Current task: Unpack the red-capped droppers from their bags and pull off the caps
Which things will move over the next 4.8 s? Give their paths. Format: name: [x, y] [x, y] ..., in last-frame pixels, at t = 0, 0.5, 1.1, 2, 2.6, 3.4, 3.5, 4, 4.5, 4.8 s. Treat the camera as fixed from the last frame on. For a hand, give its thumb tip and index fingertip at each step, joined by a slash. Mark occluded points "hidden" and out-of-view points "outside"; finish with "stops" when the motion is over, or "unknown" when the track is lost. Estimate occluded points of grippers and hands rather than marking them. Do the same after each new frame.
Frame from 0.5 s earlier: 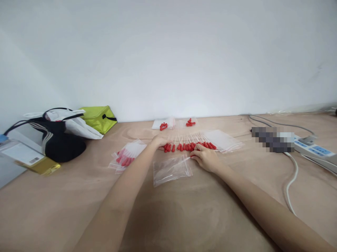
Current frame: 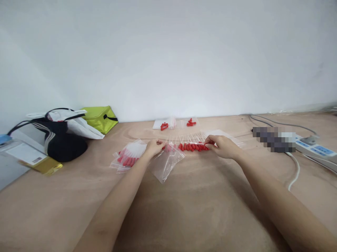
clear zip bag: [168, 162] [177, 173] [177, 181] [142, 149] stops
clear zip bag: [133, 154] [133, 154] [133, 154] [133, 154] [134, 161] hidden hidden [186, 171] [187, 168] [187, 172]
red-capped dropper: [202, 143] [185, 141] [174, 147] hidden hidden hidden hidden hidden hidden hidden
left hand: [167, 143]/[164, 145] [172, 169]/[175, 158] [181, 192]/[188, 180] [141, 146]/[136, 141] [133, 164]/[126, 152] [124, 184]/[125, 174] [146, 178]/[147, 169] [181, 164]/[175, 154] [179, 167]/[174, 159] [181, 170]/[177, 164]
right hand: [209, 145]/[207, 146] [191, 142]/[189, 141] [174, 148]/[174, 149] [194, 154]/[194, 156] [191, 156]/[191, 158] [187, 165]/[186, 162] [187, 169]/[185, 163] [193, 159]/[191, 161] [195, 159]/[192, 159] [185, 164]/[178, 162]

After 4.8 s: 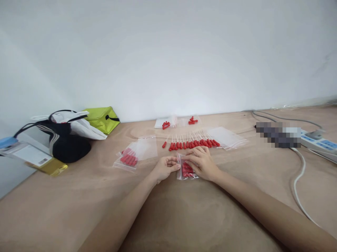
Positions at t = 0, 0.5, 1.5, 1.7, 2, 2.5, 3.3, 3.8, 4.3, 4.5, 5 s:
clear zip bag: [191, 169] [194, 174] [195, 181] [195, 181] [194, 181] [190, 169] [190, 165] stops
left hand: [184, 167]/[180, 162] [184, 172]/[182, 168] [183, 165]/[181, 168] [182, 164]/[179, 169] [180, 164]/[178, 169] [174, 164]/[173, 160] [175, 168]/[180, 162] [176, 166]/[182, 162] [182, 173]/[185, 162] [181, 168]/[185, 165] [179, 168]/[179, 168]
right hand: [188, 161]/[181, 159] [181, 163]/[178, 163] [182, 163]/[179, 165] [182, 163]/[181, 165] [180, 164]/[179, 166] [191, 167]/[189, 158] [198, 175]/[195, 165] [198, 174]/[195, 164] stops

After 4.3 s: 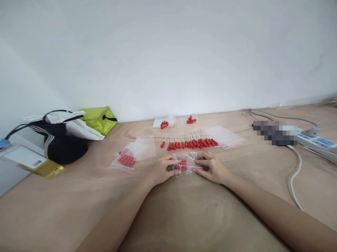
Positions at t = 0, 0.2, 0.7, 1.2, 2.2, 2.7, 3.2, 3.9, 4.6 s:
bunch of red-capped droppers: hidden [183, 166] [179, 165] [169, 163] [145, 145] [158, 141] [160, 145] stops
left hand: [180, 172]/[183, 162] [179, 168]/[184, 165] [177, 168]/[177, 168] [167, 164]/[169, 164] [146, 149]/[144, 152] [161, 144]/[157, 147] [165, 142]/[161, 149] [158, 146]/[157, 149] [180, 168]/[181, 161]

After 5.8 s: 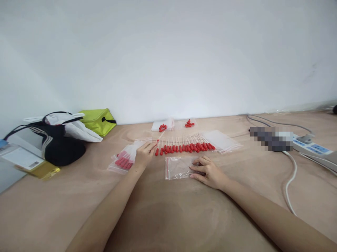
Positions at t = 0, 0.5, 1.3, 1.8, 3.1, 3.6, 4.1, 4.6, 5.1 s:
clear zip bag: [181, 167] [181, 167] [185, 173] [184, 175] [137, 147] stops
clear zip bag: [126, 160] [126, 160] [126, 160] [126, 160] [123, 162] [136, 172] [188, 172] [186, 176] [190, 176]
pair of red-capped droppers: [160, 139] [158, 147] hidden hidden hidden hidden hidden hidden hidden
left hand: [156, 146]/[158, 144] [162, 153]/[163, 149] [174, 185]/[182, 176] [176, 178]/[174, 162] [119, 163]/[115, 163] [125, 159]/[120, 163] [182, 158]/[179, 161] [177, 175]/[175, 171] [184, 170]/[180, 166]
right hand: [192, 177]/[189, 170] [192, 177]/[189, 170] [192, 166]/[193, 159] [191, 169]/[191, 166] [193, 169]/[189, 162] [193, 168]/[191, 162] [191, 172]/[188, 160] [191, 170]/[190, 162] [185, 166]/[178, 164]

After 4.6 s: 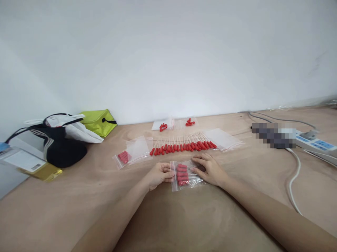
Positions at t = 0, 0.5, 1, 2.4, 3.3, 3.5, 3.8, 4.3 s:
clear zip bag: [187, 175] [192, 175] [199, 180] [193, 178] [188, 169] [188, 167] stops
left hand: [179, 175]/[177, 170] [186, 169]/[181, 165] [187, 173]/[183, 169] [181, 163]/[178, 167] [177, 170]/[181, 167] [178, 171]/[181, 161] [181, 175]/[184, 167] [184, 178]/[184, 172]
right hand: [193, 169]/[191, 160] [186, 165]/[179, 163] [180, 167]/[179, 167] [181, 166]/[175, 164] [196, 176]/[192, 163] stops

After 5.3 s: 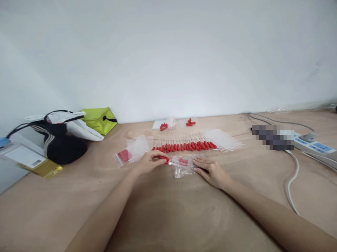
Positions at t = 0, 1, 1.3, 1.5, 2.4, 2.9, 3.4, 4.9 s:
bunch of red-capped droppers: [168, 160] [178, 138] [180, 141] [180, 143] hidden hidden hidden hidden
pair of red-capped droppers: [185, 162] [185, 162] [185, 162] [185, 162] [185, 162] [180, 169] [156, 153] [156, 147]
left hand: [166, 160]/[167, 159] [182, 145]/[183, 144] [186, 148]/[184, 146] [184, 145]/[183, 143] [179, 172]/[181, 162] [179, 174]/[179, 168] [153, 153]/[151, 150] [161, 154]/[160, 148]

